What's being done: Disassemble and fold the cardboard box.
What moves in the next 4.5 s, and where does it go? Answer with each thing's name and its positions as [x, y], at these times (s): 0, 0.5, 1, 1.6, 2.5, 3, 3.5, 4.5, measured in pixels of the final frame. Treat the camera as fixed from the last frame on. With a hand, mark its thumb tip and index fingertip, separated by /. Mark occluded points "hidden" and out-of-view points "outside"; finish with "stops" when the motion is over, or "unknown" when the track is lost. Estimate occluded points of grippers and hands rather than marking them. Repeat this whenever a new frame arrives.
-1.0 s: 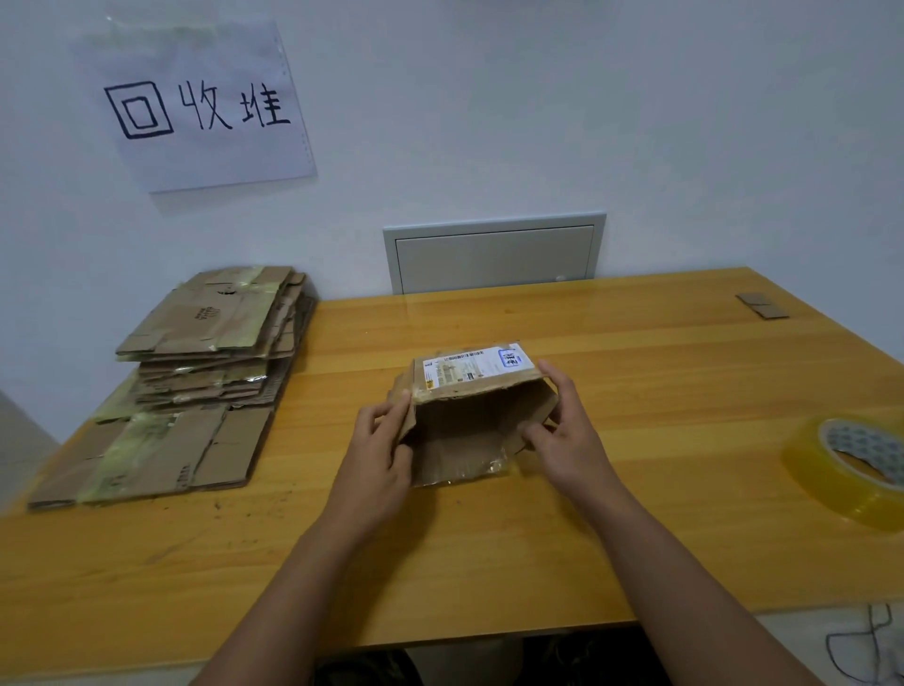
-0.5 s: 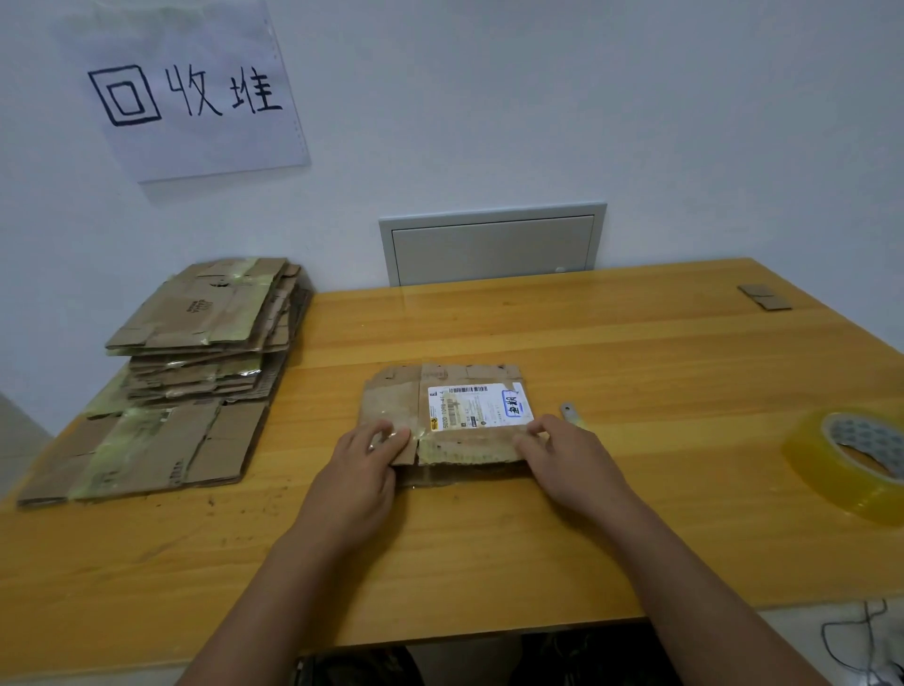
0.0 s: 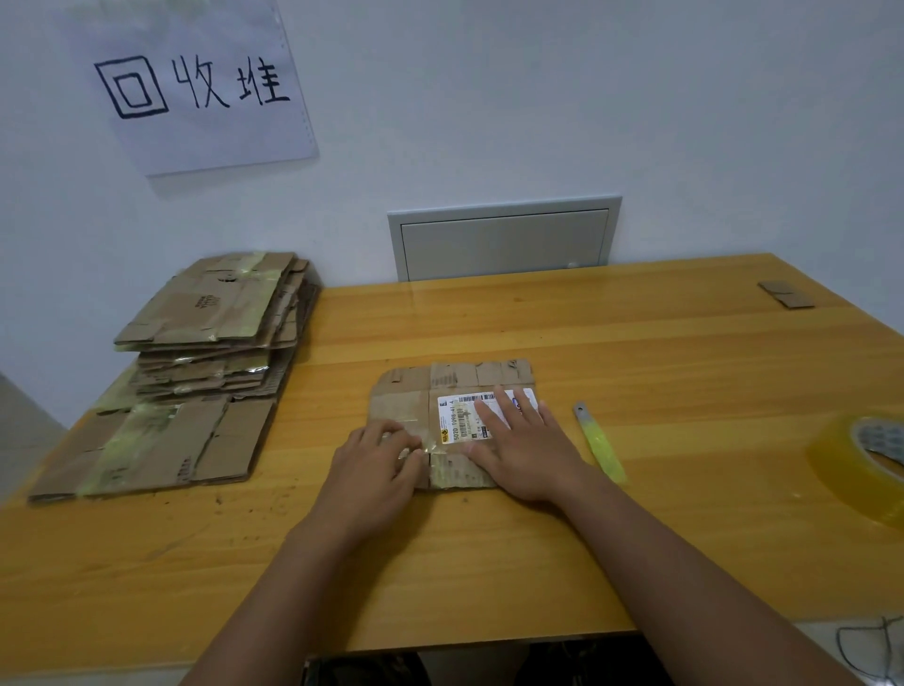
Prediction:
small cardboard box with white shipping label: [452, 421] [452, 422] [453, 424] [436, 428] [431, 430] [429, 432] [429, 426] [301, 342]
left hand: [416, 443]/[421, 432] [451, 418]/[440, 383] [453, 418]/[427, 385] [432, 410]/[418, 381] [435, 440]/[418, 398] [435, 440]/[411, 393] [431, 434]/[394, 388] [254, 397]/[261, 368]
right hand: [466, 444]/[478, 397] [469, 428]/[477, 391] [465, 406]/[471, 370] [473, 431]/[488, 438] [458, 422]/[482, 391] [477, 427]/[510, 406] [481, 422]/[473, 417] [369, 367]/[368, 330]

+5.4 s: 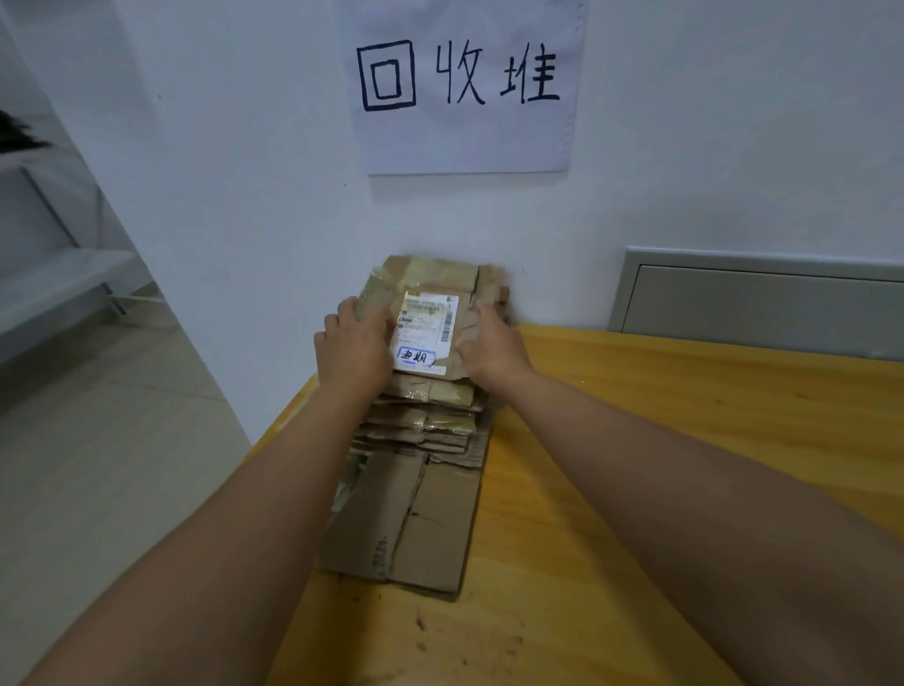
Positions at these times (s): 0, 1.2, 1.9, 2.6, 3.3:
yellow-green utility knife: outside outside outside outside [575, 449]
left hand: [379, 342]/[384, 320] [431, 362]/[424, 333] outside outside/[875, 633] [564, 453]/[543, 444]
right hand: [464, 336]/[474, 300] [485, 368]/[486, 329] outside outside [711, 668]/[678, 574]

